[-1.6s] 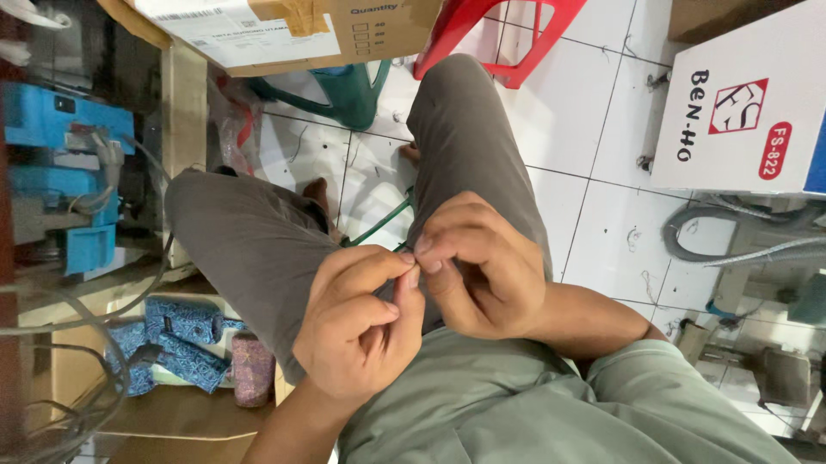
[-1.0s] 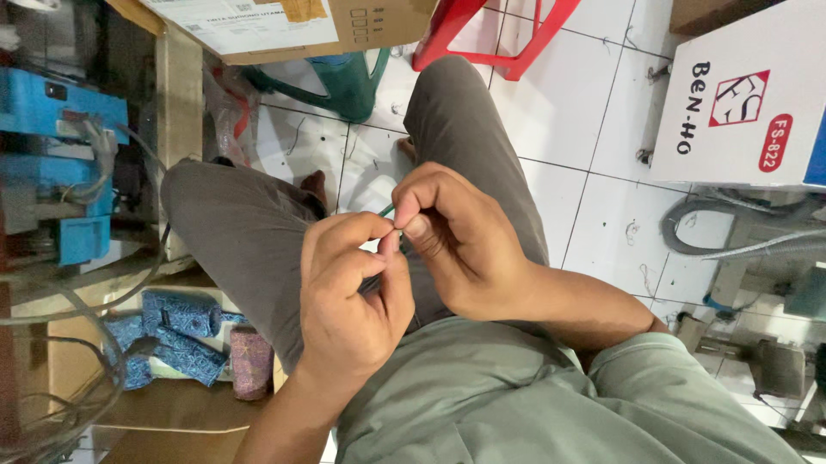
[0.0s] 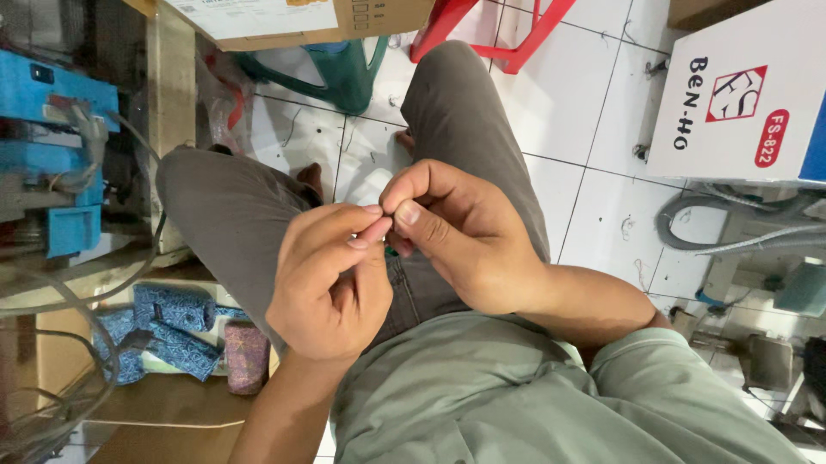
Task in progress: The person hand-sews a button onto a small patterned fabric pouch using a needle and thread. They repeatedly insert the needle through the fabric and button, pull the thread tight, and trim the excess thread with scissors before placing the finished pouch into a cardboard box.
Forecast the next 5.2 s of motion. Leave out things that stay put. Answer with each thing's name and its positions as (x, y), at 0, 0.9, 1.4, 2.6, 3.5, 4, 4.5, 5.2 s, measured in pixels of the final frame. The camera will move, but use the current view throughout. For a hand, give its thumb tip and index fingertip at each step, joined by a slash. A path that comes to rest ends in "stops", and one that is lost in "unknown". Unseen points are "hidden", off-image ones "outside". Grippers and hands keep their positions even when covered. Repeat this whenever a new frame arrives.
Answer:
needle with black thread: (390, 217) (383, 219) (380, 224) (388, 225) (402, 233) (401, 247) (388, 246) (391, 218)
left hand: (382, 220)/(355, 233) (372, 215)/(362, 214) (367, 219)/(364, 220) (377, 232)/(368, 218) (392, 234)/(382, 230) (392, 248)/(380, 247) (396, 247)/(385, 202) (409, 234)/(422, 233)
right hand: (408, 210)/(389, 212) (402, 210)/(383, 222) (398, 221)/(375, 222) (409, 228)/(403, 218) (413, 236)/(407, 220) (410, 249)/(403, 235) (401, 255)/(400, 242) (409, 226)/(403, 215)

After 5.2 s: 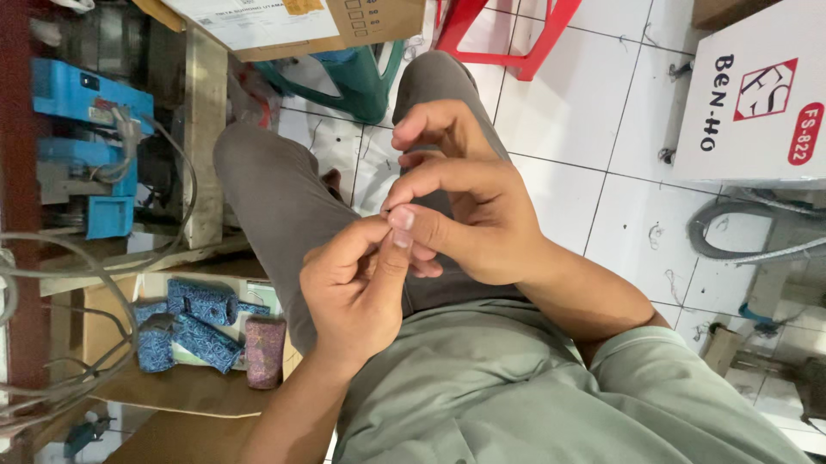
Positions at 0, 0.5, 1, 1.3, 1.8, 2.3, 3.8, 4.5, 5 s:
needle with black thread: (387, 214) (393, 201) (403, 225) (408, 235) (407, 156) hidden hidden hidden hidden
pink and yellow patterned pouch with strap: hidden hidden hidden hidden outside outside outside (328, 324) (346, 293)
large brown cardboard box flap: (181, 441) (181, 441) (181, 441) (181, 441) outside outside outside stops
left hand: (405, 230)/(418, 231) (393, 227)/(406, 220) (395, 250)/(398, 241) (397, 296)/(398, 291) outside outside outside (330, 308)/(302, 267) (305, 281)/(326, 262)
right hand: (404, 221)/(399, 210) (421, 184)/(411, 162) (414, 179)/(391, 211) (447, 108)/(448, 131) (417, 74)/(423, 100) (333, 89)/(337, 122) outside (359, 257)/(337, 232) (391, 234)/(380, 220)

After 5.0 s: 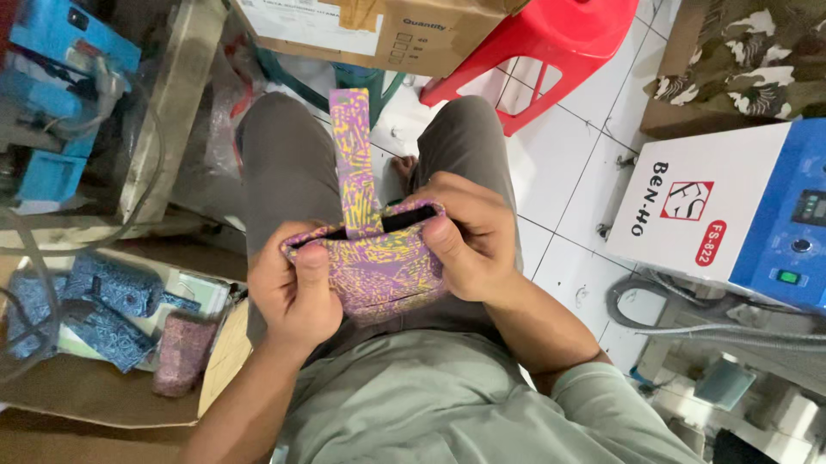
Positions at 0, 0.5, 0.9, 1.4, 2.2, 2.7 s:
pink and yellow patterned pouch with strap: (372, 268) (397, 244) (392, 262) (388, 284) (379, 297) (395, 296)
left hand: (320, 250)/(332, 241) (372, 242)/(342, 194) (377, 265)/(368, 168) (390, 279)/(381, 214) (390, 298)/(374, 280) (402, 299)/(375, 273)
right hand: (431, 225)/(408, 214) (428, 223)/(419, 213) (435, 248)/(422, 223) (392, 212)/(394, 204) (411, 232)/(407, 247) (396, 267)/(381, 218)

